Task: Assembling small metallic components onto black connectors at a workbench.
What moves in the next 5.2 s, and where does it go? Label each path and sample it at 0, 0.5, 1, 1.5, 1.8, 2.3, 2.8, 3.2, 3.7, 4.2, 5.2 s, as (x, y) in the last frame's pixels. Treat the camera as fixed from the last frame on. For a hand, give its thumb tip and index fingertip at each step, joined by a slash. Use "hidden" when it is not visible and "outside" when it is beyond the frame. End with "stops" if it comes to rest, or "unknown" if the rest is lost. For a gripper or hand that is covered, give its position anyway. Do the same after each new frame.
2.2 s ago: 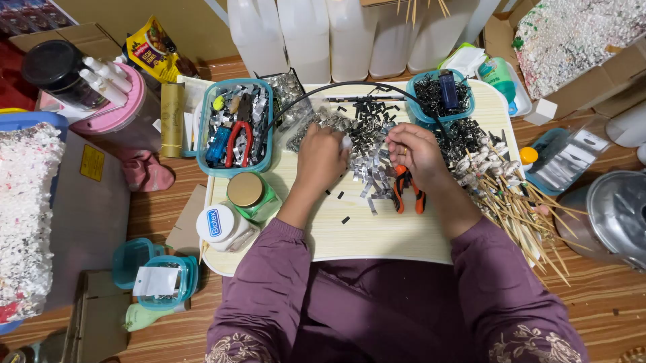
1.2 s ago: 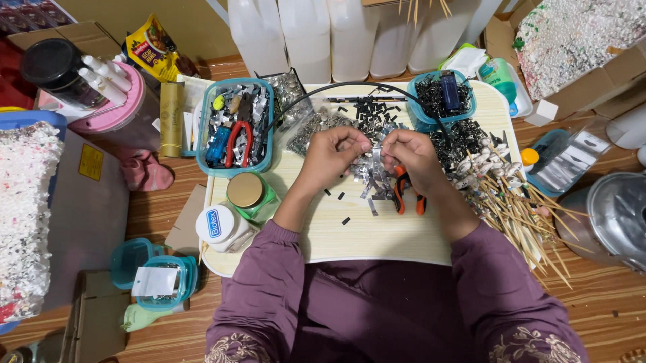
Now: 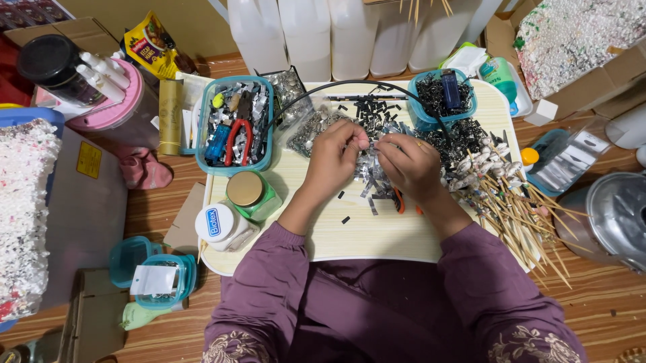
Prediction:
left hand: (366, 140)/(366, 143) (371, 143)/(370, 147) (369, 141)/(368, 145) (368, 141)/(368, 144) (367, 139)/(367, 143) (368, 138)/(366, 141) (368, 137)/(366, 138) (374, 144)/(373, 145) (378, 153)/(378, 151) stops
right hand: (379, 149)/(376, 145) (379, 145)/(378, 144) (380, 144)/(379, 133) (377, 149)/(375, 134) (376, 153)/(372, 139) (375, 154)/(373, 134) (375, 155)/(376, 132) (391, 147)/(382, 140) (385, 156)/(380, 156) (387, 159)/(383, 158) (390, 152)/(378, 154)

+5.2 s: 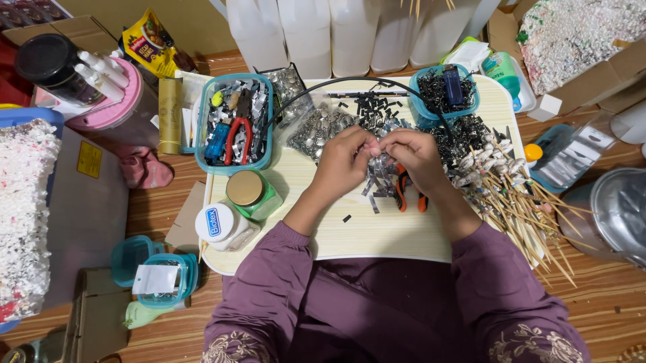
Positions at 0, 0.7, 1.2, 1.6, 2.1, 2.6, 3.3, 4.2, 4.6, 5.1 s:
left hand: (380, 148)/(376, 150) (380, 151)/(377, 151) (377, 148)/(375, 149) (374, 145)/(372, 147) (376, 146)/(374, 149) (375, 147)/(373, 148) (378, 149)/(375, 150) (370, 136)/(367, 139) stops

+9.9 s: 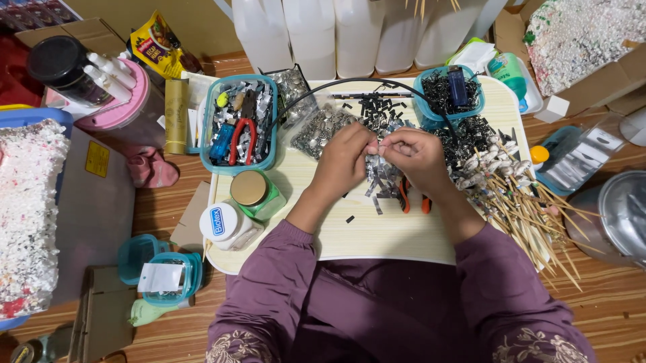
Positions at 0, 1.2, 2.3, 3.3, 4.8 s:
left hand: (374, 143)/(374, 147) (372, 137)/(371, 142) (371, 140)/(371, 144) (357, 132)/(359, 134) (312, 152)/(311, 155)
right hand: (382, 151)/(380, 147) (378, 145)/(377, 138) (379, 152)/(378, 145) (378, 151)/(381, 155) (330, 173)/(332, 170)

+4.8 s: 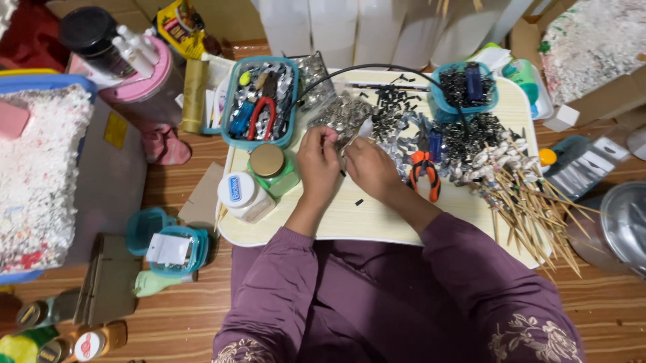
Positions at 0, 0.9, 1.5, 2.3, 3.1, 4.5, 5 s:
small silver metal component: (343, 148) (417, 111) (411, 113) (417, 114) (418, 115) hidden hidden
left hand: (333, 134)/(332, 137) (416, 99)/(415, 103) (411, 103)/(410, 108) (415, 111)/(415, 111) (414, 114)/(418, 110) (418, 117)/(420, 115) (418, 116)/(423, 113)
right hand: (346, 160)/(348, 158) (426, 116)/(426, 107) (422, 122)/(421, 113) (428, 113)/(425, 107) (428, 115)/(426, 108) (423, 121)/(421, 115) (428, 119)/(427, 112)

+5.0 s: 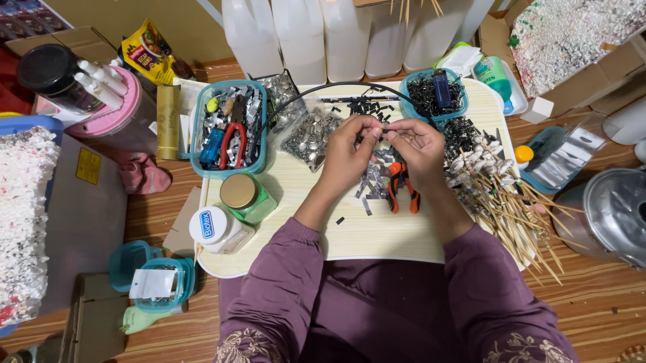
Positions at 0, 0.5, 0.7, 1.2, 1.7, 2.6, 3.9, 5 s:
small black connector with metal clip: (386, 131) (384, 132) (383, 132) (386, 131) (386, 130) (386, 131) (370, 125) (371, 123)
left hand: (377, 130)/(382, 127) (377, 131)/(382, 128) (376, 131)/(381, 128) (375, 129)/(380, 125) (378, 129)/(381, 126) (377, 130)/(380, 126) (366, 123)/(370, 119) (365, 121)/(368, 118)
right hand: (388, 132)/(387, 124) (387, 133)/(386, 125) (386, 133)/(386, 125) (395, 129)/(388, 124) (393, 131)/(390, 127) (392, 131)/(392, 128) (389, 139)/(385, 124) (402, 132)/(375, 131)

